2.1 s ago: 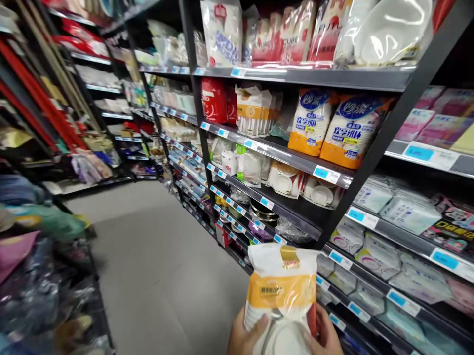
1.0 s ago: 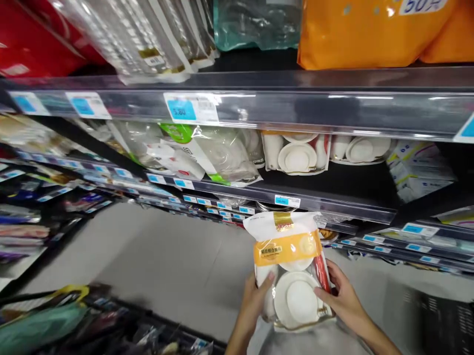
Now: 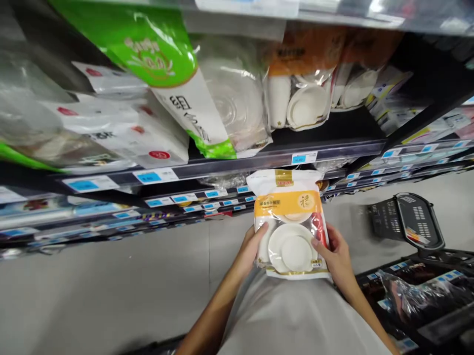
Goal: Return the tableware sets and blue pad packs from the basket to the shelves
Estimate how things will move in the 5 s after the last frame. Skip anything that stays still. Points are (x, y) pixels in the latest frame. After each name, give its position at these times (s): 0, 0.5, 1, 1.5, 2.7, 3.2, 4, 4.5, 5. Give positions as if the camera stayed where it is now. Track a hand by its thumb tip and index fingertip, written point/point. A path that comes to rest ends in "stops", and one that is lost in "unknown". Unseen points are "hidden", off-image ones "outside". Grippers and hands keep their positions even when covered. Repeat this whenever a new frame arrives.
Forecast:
tableware set in orange-banded bag: (289, 225) (281, 226) (282, 226) (288, 227) hidden hidden (333, 230) (380, 201) (393, 157)
left hand: (269, 223)/(273, 220) (254, 232)/(261, 228) (254, 235)/(258, 229) (260, 240)/(265, 230) unknown
right hand: (312, 238)/(317, 223) (304, 237)/(306, 229) (304, 239)/(308, 228) (308, 243)/(315, 227) (279, 290)/(270, 260) (278, 286)/(270, 266) (351, 238)/(346, 229) (404, 205)/(391, 203) (431, 156)/(407, 154)

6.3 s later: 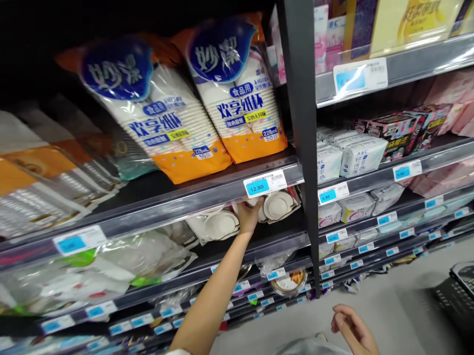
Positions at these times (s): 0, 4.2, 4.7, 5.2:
right hand: (339, 316)/(332, 313) outside outside outside

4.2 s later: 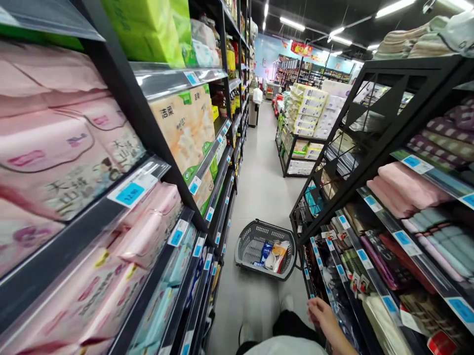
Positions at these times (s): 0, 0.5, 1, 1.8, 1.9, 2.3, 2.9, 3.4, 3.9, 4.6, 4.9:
tableware set in orange-banded bag: (277, 257) (277, 257) (277, 257) (277, 257) (277, 257) (275, 257) (273, 255) (278, 238) (281, 216) (282, 290) outside
right hand: (307, 302)/(308, 307) (301, 251)/(301, 257) (305, 242)/(306, 245) (281, 258)/(282, 259) (280, 258)/(282, 259) (275, 258)/(277, 259) (276, 254)/(276, 256) (282, 233)/(283, 240) (288, 207)/(287, 210) (284, 263)/(275, 261) outside

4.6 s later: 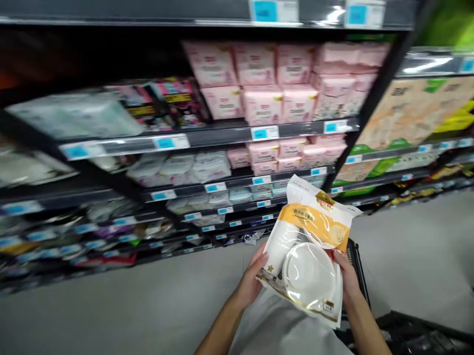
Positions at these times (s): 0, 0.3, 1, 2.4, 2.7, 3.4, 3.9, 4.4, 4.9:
tableware set in orange-banded bag: (309, 252) (253, 246) (83, 283) outside outside outside (20, 170) (32, 175) (33, 177)
left hand: (268, 252)/(277, 241) (193, 267)/(213, 253) outside/(17, 323) outside outside outside outside outside outside
right hand: (331, 250)/(328, 246) (263, 240)/(268, 232) (68, 260)/(105, 250) outside/(21, 147) outside outside (9, 182)/(46, 156) (18, 187)/(44, 166) (16, 187)/(43, 168)

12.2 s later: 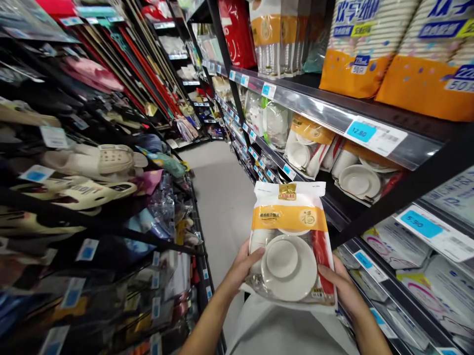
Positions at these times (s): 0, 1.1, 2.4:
tableware set in orange-banded bag: (289, 247) (275, 200) (336, 181)
left hand: (265, 246)/(268, 236) (261, 193)/(271, 190) unknown
right hand: (320, 261)/(313, 246) (275, 211)/(288, 213) (318, 200)/(349, 197)

